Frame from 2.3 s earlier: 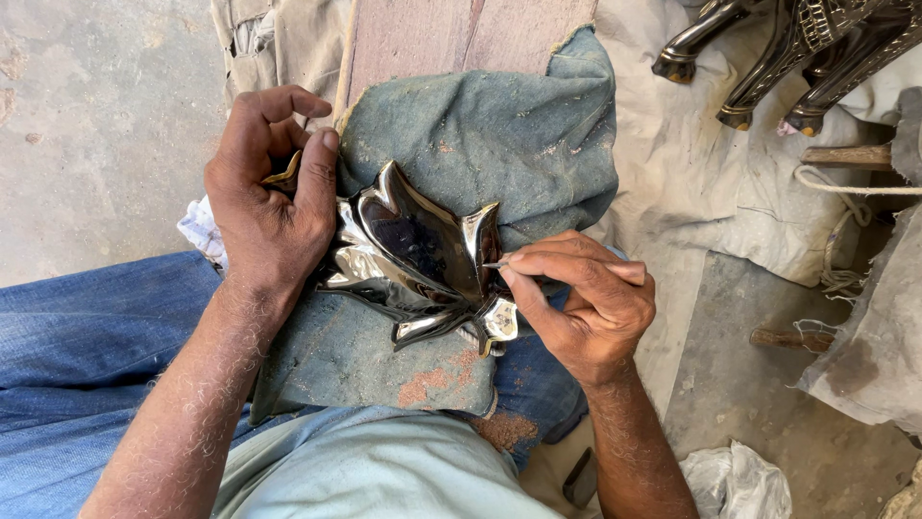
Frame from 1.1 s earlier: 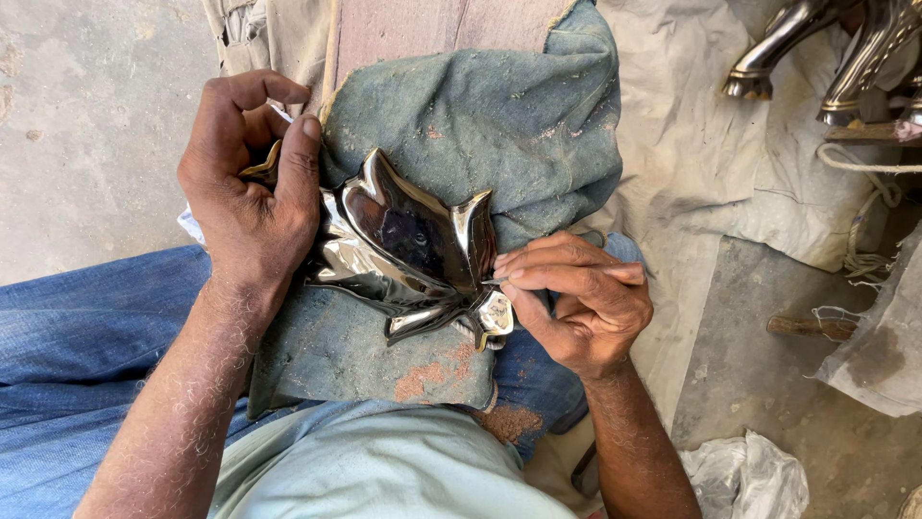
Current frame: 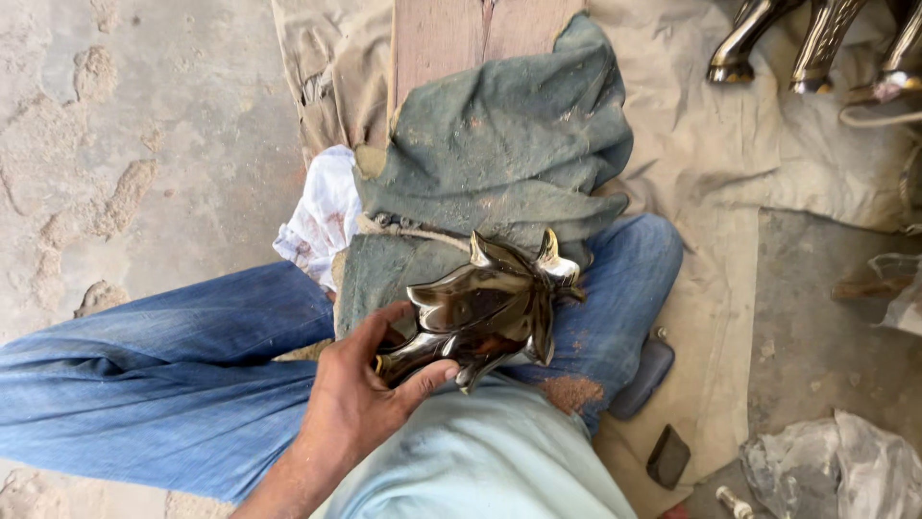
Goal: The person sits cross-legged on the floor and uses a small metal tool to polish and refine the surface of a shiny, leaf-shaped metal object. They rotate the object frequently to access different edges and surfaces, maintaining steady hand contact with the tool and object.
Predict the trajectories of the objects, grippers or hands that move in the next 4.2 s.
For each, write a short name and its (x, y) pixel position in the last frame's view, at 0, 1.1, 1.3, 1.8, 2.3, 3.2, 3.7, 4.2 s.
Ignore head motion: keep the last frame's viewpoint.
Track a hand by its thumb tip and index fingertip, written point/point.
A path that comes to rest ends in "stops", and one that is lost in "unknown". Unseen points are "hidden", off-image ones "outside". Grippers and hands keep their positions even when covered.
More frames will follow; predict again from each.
shiny leaf-shaped metal ornament: (483, 310) (458, 324) stops
small metal tool with wooden handle: hidden (578, 323) (585, 321) (585, 328) (586, 351) (587, 333) (581, 324) (589, 343)
left hand: (452, 372)/(407, 309) (426, 384)/(412, 367) (425, 382)/(411, 365) (429, 380)/(417, 364) (428, 375)/(413, 366) stops
right hand: (542, 337)/(552, 328) (541, 312)/(553, 305) (542, 308)/(552, 301) (543, 324)/(554, 315) (543, 352)/(559, 344) (545, 319)/(560, 312) (537, 314)/(549, 303) (544, 336)/(558, 330)

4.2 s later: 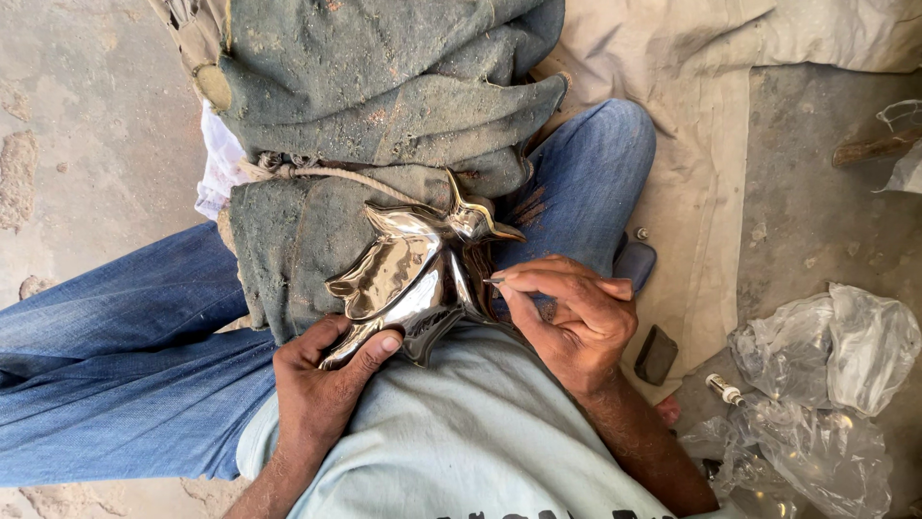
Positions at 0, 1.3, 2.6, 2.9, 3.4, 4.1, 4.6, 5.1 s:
shiny leaf-shaped metal ornament: (421, 277) (436, 278) (438, 280) (432, 284) (411, 290) stops
small metal tool with wooden handle: (556, 284) (544, 267) (536, 276) (546, 292) (547, 288) (543, 285) (546, 295) (545, 312)
left hand: (391, 341)/(380, 329) (411, 346)/(398, 333) (412, 346)/(402, 329) (411, 348)/(392, 330) (397, 344)/(364, 311) (391, 344)/(360, 307) (385, 343)/(357, 305) (389, 345)/(362, 311)
right hand: (504, 283)/(516, 275) (498, 261)/(508, 243) (493, 267)/(493, 260) (502, 281)/(507, 277) (505, 278)/(509, 266) (500, 277)/(502, 267) (503, 290)/(503, 279) (503, 305)/(504, 302)

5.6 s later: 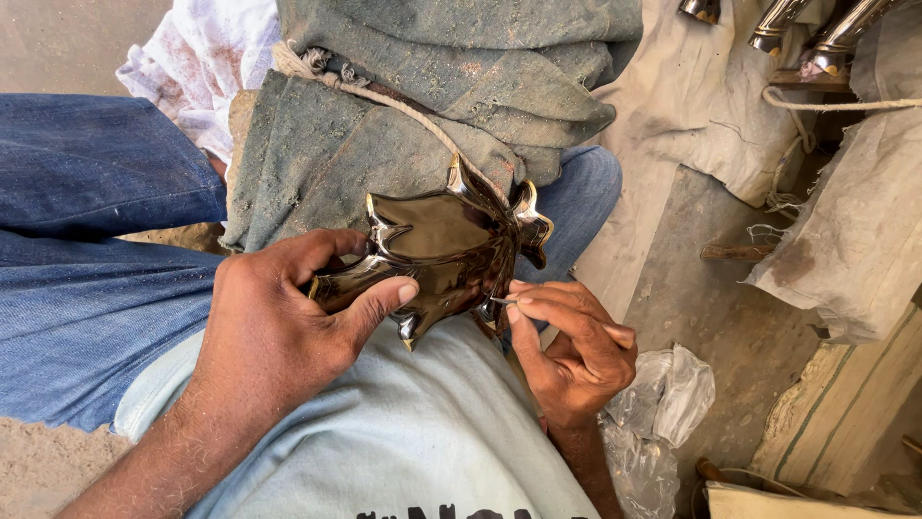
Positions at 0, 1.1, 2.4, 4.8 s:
shiny leaf-shaped metal ornament: (441, 255) (442, 210) (433, 202) hidden
small metal tool with wooden handle: (562, 316) (559, 303) (528, 312) (601, 253)
left hand: (407, 296)/(365, 251) (414, 209)/(362, 159) (401, 203)/(356, 145) unknown
right hand: (511, 304)/(525, 300) (500, 300)/(524, 294) (473, 310)/(479, 302) (583, 239)/(601, 236)

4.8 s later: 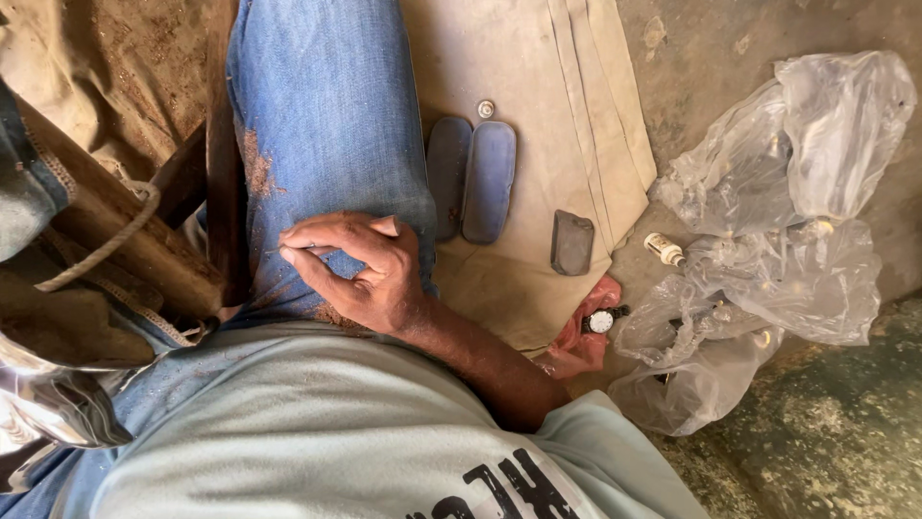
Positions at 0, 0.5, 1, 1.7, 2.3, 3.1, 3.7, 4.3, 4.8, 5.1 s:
shiny leaf-shaped metal ornament: hidden hidden (50, 392) (204, 311) (114, 311) (134, 309) (131, 311) (125, 315) (108, 322) (106, 319)
small metal tool with wooden handle: (334, 238) (343, 238) (339, 247) (452, 175) (282, 210) (26, 262) (16, 258) (7, 313) outside (18, 329)
right hand: (288, 254)/(292, 242) (296, 254)/(299, 242) (296, 262)/(301, 254) (458, 152)/(461, 137) (172, 468)/(166, 437) (20, 273)/outside (20, 268)/outside (31, 308)/outside (26, 310)/outside (52, 317)/outside

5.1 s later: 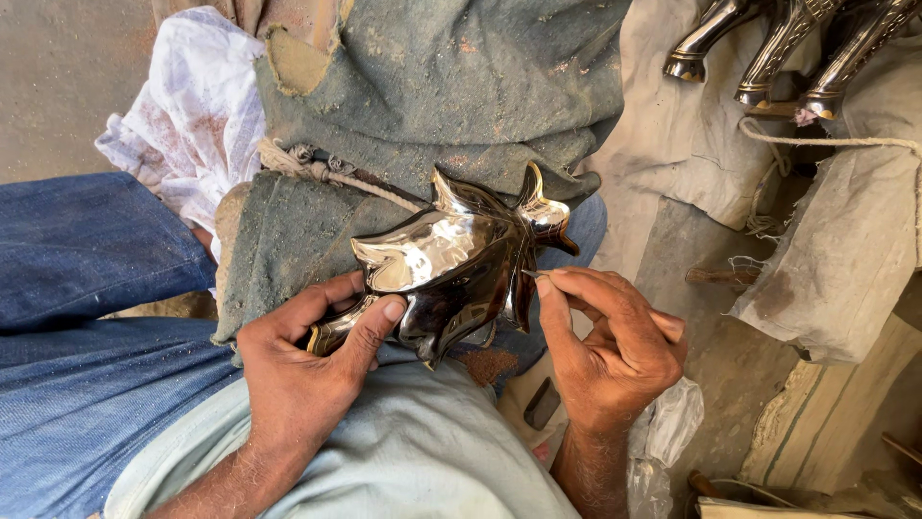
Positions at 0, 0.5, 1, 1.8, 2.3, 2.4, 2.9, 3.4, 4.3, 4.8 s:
shiny leaf-shaped metal ornament: (449, 267) (450, 264) (451, 258) (445, 258) (443, 244) (447, 226) (463, 185) (454, 181) (455, 183) (453, 194)
small metal tool with wooden handle: (599, 300) (594, 318) (590, 326) (614, 298) (627, 307) (626, 308) (608, 287) (600, 283) (622, 307) (605, 315)
left hand: (390, 308)/(364, 284) (391, 306)/(363, 278) (390, 302)/(363, 276) (383, 295)/(362, 274) (386, 253)/(344, 221) (380, 228)/(336, 198) (428, 166)/(362, 130) (425, 154)/(364, 126) (421, 148)/(361, 123) (422, 156)/(366, 138)
right hand: (543, 281)/(565, 269) (537, 295)/(554, 290) (533, 304)/(549, 302) (572, 285)/(592, 278) (563, 299)/(594, 292) (557, 300)/(587, 294) (534, 283)/(561, 279) (528, 280)/(546, 270) (568, 306)/(595, 300) (534, 293)/(561, 299)

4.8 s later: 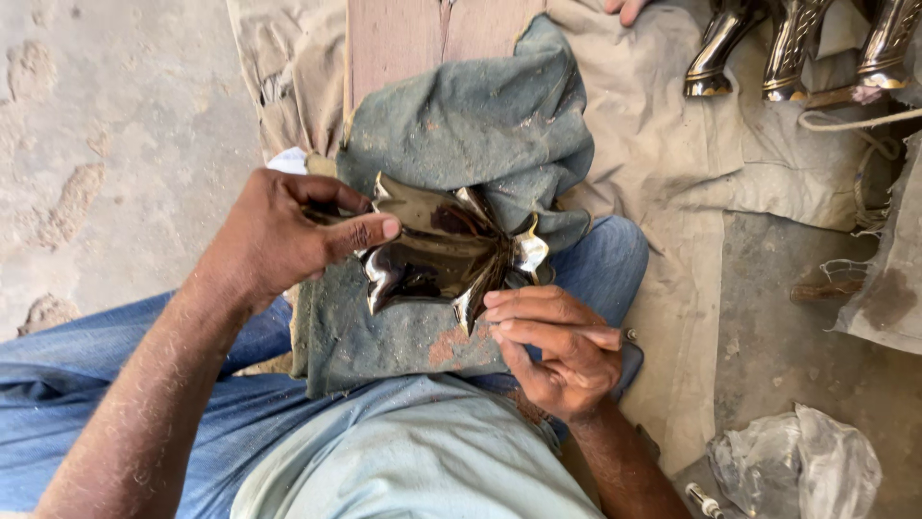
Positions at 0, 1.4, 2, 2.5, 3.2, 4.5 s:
shiny leaf-shaped metal ornament: (435, 252) (442, 301) (476, 343) (492, 258) (488, 257) (480, 251)
small metal tool with wooden handle: (555, 332) (603, 347) (619, 359) (642, 326) (605, 260) (604, 274)
left hand: (392, 230)/(364, 225) (417, 384)/(411, 345) (545, 337)/(552, 294) (496, 156)/(457, 167) (503, 156)/(447, 171) (493, 141)/(428, 159)
right hand: (492, 321)/(505, 321) (579, 349)/(587, 336) (609, 362)/(614, 352) (596, 326)/(602, 313) (556, 262)/(573, 251) (553, 293)/(570, 282)

